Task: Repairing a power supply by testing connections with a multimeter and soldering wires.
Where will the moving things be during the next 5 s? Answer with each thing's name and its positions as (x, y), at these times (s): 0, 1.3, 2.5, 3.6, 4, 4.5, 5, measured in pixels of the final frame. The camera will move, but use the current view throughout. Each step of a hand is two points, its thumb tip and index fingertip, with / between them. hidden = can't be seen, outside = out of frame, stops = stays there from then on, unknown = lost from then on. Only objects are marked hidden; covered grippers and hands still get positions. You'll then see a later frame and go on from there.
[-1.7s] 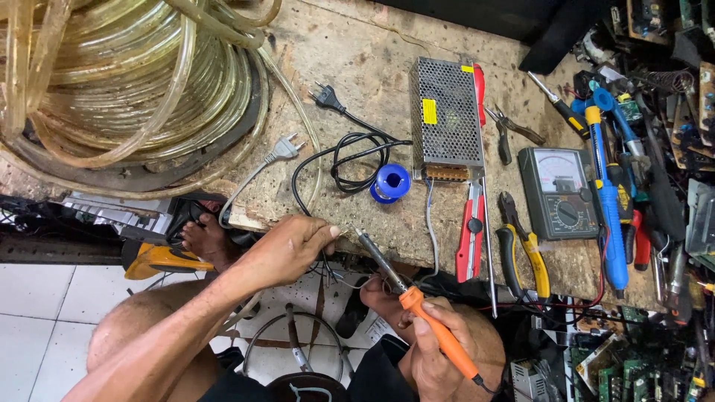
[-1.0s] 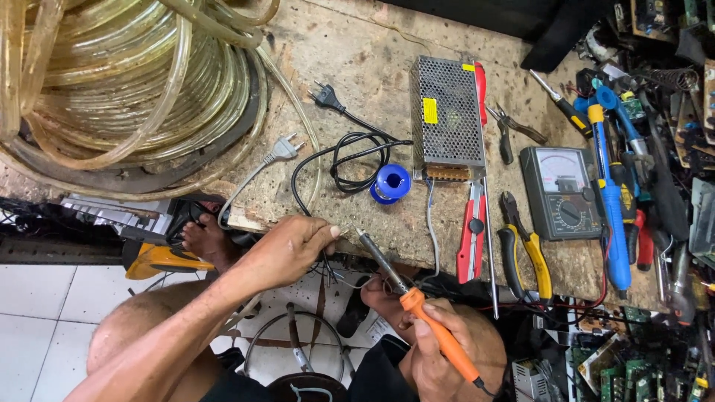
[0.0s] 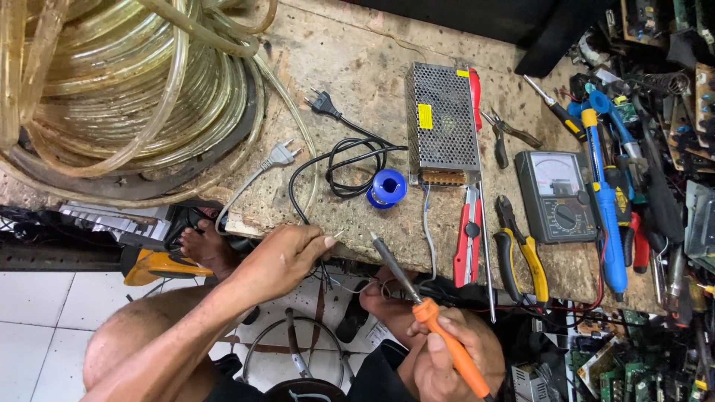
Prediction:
orange-handled soldering iron: (430, 317) (419, 155) (404, 212) (500, 266) (467, 334) (430, 333) (424, 326)
clear rope light end with exposed wires: (334, 238) (349, 215) (350, 264) (334, 257) (337, 251) stops
left hand: (330, 244)/(308, 263) (357, 227)/(349, 233) (352, 269)/(350, 289) (324, 264)/(341, 244) (337, 260)/(339, 246) (335, 261)/(327, 254) (336, 258)/(328, 262)
right hand: (432, 336)/(440, 323) (381, 200)/(399, 168) (360, 254)/(390, 220) (460, 300)/(485, 287) (474, 368)/(484, 337) (447, 357)/(446, 338) (434, 349)/(435, 332)

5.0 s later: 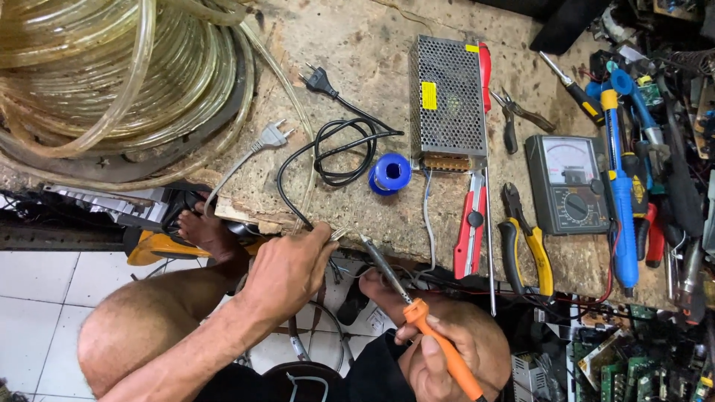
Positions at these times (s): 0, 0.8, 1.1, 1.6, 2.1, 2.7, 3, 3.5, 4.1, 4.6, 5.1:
left hand: (332, 245)/(324, 248) (333, 244)/(328, 244) (333, 244)/(328, 241) (334, 244)/(327, 241) (335, 243)/(329, 244) (335, 242)/(332, 237) stops
right hand: (430, 341)/(432, 323) (423, 335)/(428, 319) (421, 334)/(426, 319) (419, 335)/(425, 320) (418, 335)/(424, 319) (417, 334)/(424, 318) (421, 335)/(427, 318) (418, 333)/(425, 317) stops

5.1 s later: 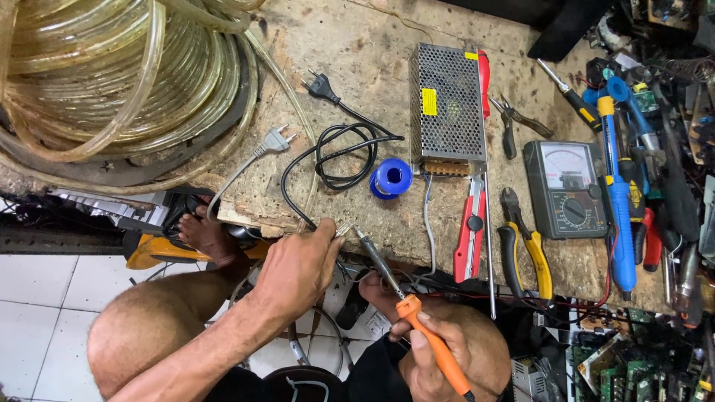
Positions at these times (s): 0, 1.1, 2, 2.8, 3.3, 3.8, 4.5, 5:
orange-handled soldering iron: (412, 313) (412, 313) (415, 314) (411, 311) (414, 313) (419, 315) (682, 351) outside
left hand: (339, 243)/(333, 239) (340, 241)/(333, 238) (340, 241)/(333, 237) (340, 239)/(334, 237) (342, 238)/(333, 237) (342, 239)/(334, 242) (340, 238)/(324, 241) (333, 235)/(317, 241)
right hand: (416, 335)/(423, 320) (415, 335)/(423, 320) (418, 336)/(426, 320) (414, 333)/(421, 318) (420, 336)/(428, 320) (422, 338)/(427, 320) outside/(709, 362) outside

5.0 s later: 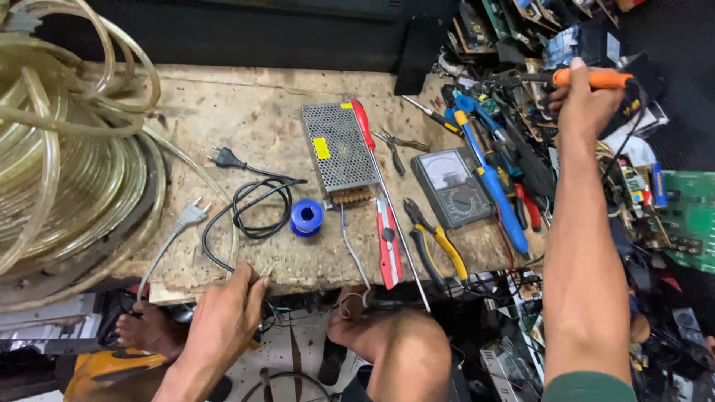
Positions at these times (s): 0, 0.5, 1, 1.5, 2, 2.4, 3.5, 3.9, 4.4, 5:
orange-handled soldering iron: (564, 78) (545, 85) (531, 91) stops
clear rope light end with exposed wires: (264, 274) (263, 276) (259, 273) (261, 276) (264, 279) (266, 277) (278, 281) (273, 285) (280, 287) (277, 292)
left hand: (266, 283)/(253, 293) (263, 284)/(258, 291) (263, 284)/(250, 289) (268, 285)/(259, 296) (267, 287)/(271, 285) (265, 282)/(274, 275) (276, 292)/(278, 293) (270, 290)/(276, 288) (275, 298)/(283, 288) (273, 301)/(282, 288)
right hand: (580, 61)/(589, 75) (551, 78)/(536, 87) (525, 90)/(518, 102) (305, 313)/(314, 310) (319, 308)/(324, 300) (288, 260)/(278, 251) (291, 270)/(290, 270) (306, 257)/(302, 259) (294, 274)/(288, 273) (345, 239)/(336, 245)

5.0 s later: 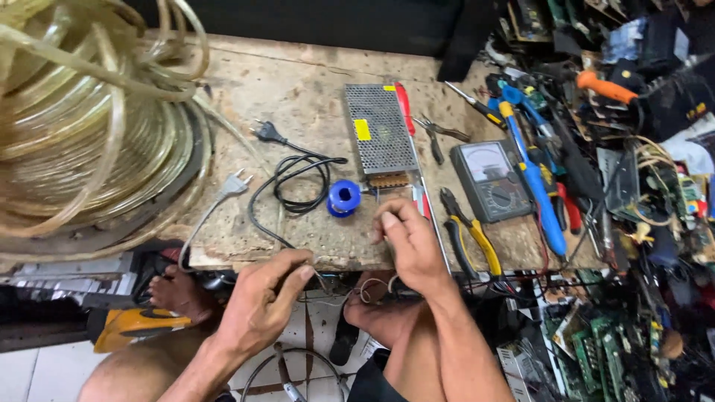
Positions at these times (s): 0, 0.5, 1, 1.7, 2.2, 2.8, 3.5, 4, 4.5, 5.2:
clear rope light end with exposed wires: (313, 264) (315, 262) (315, 264) (317, 266) (318, 267) (318, 267) (325, 269) stops
left hand: (310, 271)/(316, 261) (310, 269)/(317, 256) (311, 271)/(318, 262) (316, 274)/(320, 259) (317, 275)/(321, 259) (318, 275)/(323, 260) (324, 282)/(326, 262) stops
right hand: (383, 217)/(373, 223) (367, 238)/(363, 251) (356, 246)/(353, 261) (353, 252)/(349, 248) (352, 252)/(348, 248) (351, 249)/(348, 246) (373, 224)/(379, 231) (382, 216)/(376, 224) (383, 218)/(375, 219) (381, 220)/(375, 217)

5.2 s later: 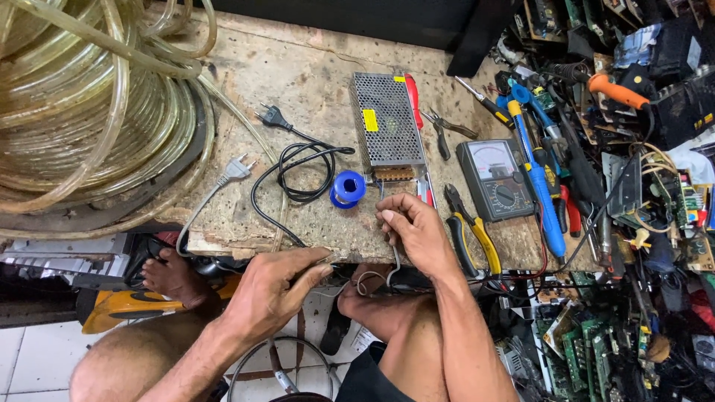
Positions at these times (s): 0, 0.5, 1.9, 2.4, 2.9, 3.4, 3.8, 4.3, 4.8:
clear rope light end with exposed wires: (332, 259) (317, 248) (313, 240) (317, 251) (325, 258) (340, 258) stops
left hand: (330, 274)/(330, 252) (323, 260)/(319, 251) (312, 250)/(321, 244) (315, 252)/(322, 249) (316, 244)/(335, 242) (333, 267)/(343, 249) stops
right hand: (385, 213)/(379, 210) (371, 220)/(370, 225) (326, 245)/(323, 246) (328, 252)/(324, 252) (392, 203)/(394, 205) (375, 226)/(370, 222) (380, 216)/(389, 217) (356, 248)/(349, 244) (370, 229)/(367, 236)

